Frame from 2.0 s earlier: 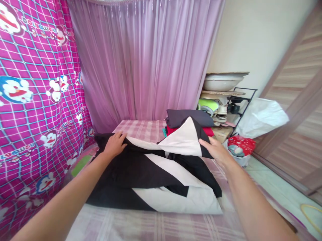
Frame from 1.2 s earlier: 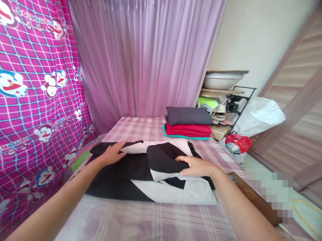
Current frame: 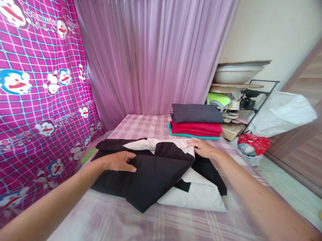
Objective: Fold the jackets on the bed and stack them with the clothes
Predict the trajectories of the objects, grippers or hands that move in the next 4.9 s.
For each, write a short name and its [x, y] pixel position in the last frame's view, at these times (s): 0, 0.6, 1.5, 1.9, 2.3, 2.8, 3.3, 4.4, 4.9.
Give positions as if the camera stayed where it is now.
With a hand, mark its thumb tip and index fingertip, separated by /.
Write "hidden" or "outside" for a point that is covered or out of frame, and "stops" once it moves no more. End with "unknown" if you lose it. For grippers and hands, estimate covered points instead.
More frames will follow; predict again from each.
black and white jacket: [158, 173] [155, 171] [149, 170] [149, 170] [149, 170] [149, 170] [149, 170] [152, 173] hidden
left hand: [138, 171]/[137, 168] [125, 141]/[126, 135] [142, 151]/[139, 144] [137, 147]/[135, 145] [126, 149]/[123, 145] [126, 150]/[123, 145] [126, 149]/[123, 144] [103, 153]/[96, 153] unknown
right hand: [192, 149]/[184, 149] [182, 141]/[182, 138] [167, 144]/[170, 142] [171, 145]/[174, 142] [165, 141]/[168, 135] [155, 148]/[158, 143] [179, 144]/[181, 140] [165, 157]/[166, 151] [165, 158]/[166, 151]

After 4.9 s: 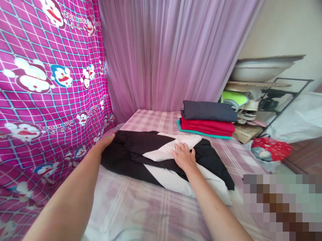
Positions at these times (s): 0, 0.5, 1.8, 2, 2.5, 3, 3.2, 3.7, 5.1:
black and white jacket: hidden hidden [179, 160] [177, 159] [195, 151] [195, 155] [196, 157] [196, 157] [190, 159]
right hand: [173, 150]/[175, 145] [173, 151]/[175, 145] [168, 132]/[166, 131] [168, 127]/[167, 127] [199, 126]/[196, 124] [210, 133]/[208, 127] [195, 130]/[192, 127] [193, 137]/[191, 133] unknown

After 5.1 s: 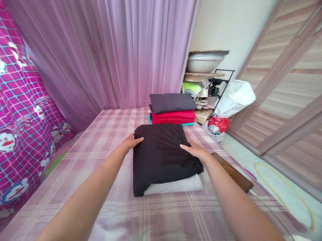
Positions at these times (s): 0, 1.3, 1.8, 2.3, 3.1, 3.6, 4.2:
black and white jacket: [164, 157] [140, 157] [142, 157] [142, 157] [141, 155] [154, 143] [166, 145]
left hand: [145, 138]/[137, 134] [119, 156]/[115, 148] [140, 137]/[139, 133] [138, 138]/[137, 135] [118, 148]/[111, 149] [131, 139]/[129, 138] [117, 148]/[118, 146]

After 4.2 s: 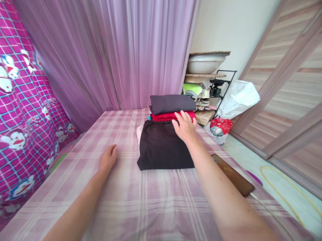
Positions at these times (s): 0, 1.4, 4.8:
left hand: [117, 148]/[119, 146] [114, 151]/[116, 149] [86, 154]/[88, 153]
right hand: [175, 123]/[176, 116] [171, 132]/[172, 129] unknown

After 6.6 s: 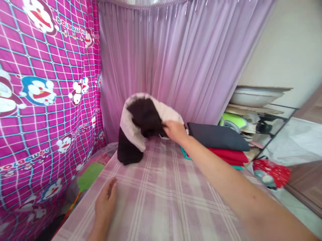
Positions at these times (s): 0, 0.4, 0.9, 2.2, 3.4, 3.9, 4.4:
black and white jacket: [143, 126] [153, 148] [149, 141] [152, 141] stops
dark grey jacket with white piping: [217, 137] [217, 137] [217, 137] [205, 173] [215, 206] [212, 220] [197, 183]
right hand: [168, 129]/[166, 126] [170, 174]/[168, 163] [154, 152]/[151, 145] [193, 158]/[192, 157] [201, 185]/[208, 190] [189, 162]/[187, 156] [195, 141]/[203, 142]

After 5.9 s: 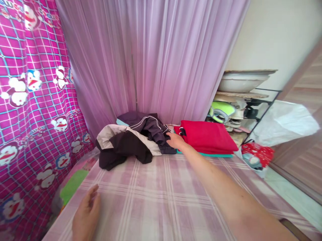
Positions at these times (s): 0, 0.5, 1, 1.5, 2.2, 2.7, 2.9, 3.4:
red garment with black collar: [208, 136] [208, 136] [208, 136] [208, 136] [208, 136] [203, 167] [198, 189] [199, 190]
left hand: [98, 193]/[96, 187] [137, 141]/[123, 130] [136, 141]/[126, 137] [144, 150]/[143, 133] [131, 174]/[130, 162] [128, 172]/[124, 163] stops
right hand: [166, 141]/[163, 136] [178, 163]/[176, 152] [177, 168]/[175, 159] [177, 169]/[173, 160] [198, 143]/[199, 137] [196, 169]/[197, 174] [197, 160]/[193, 161] [195, 171]/[202, 176]

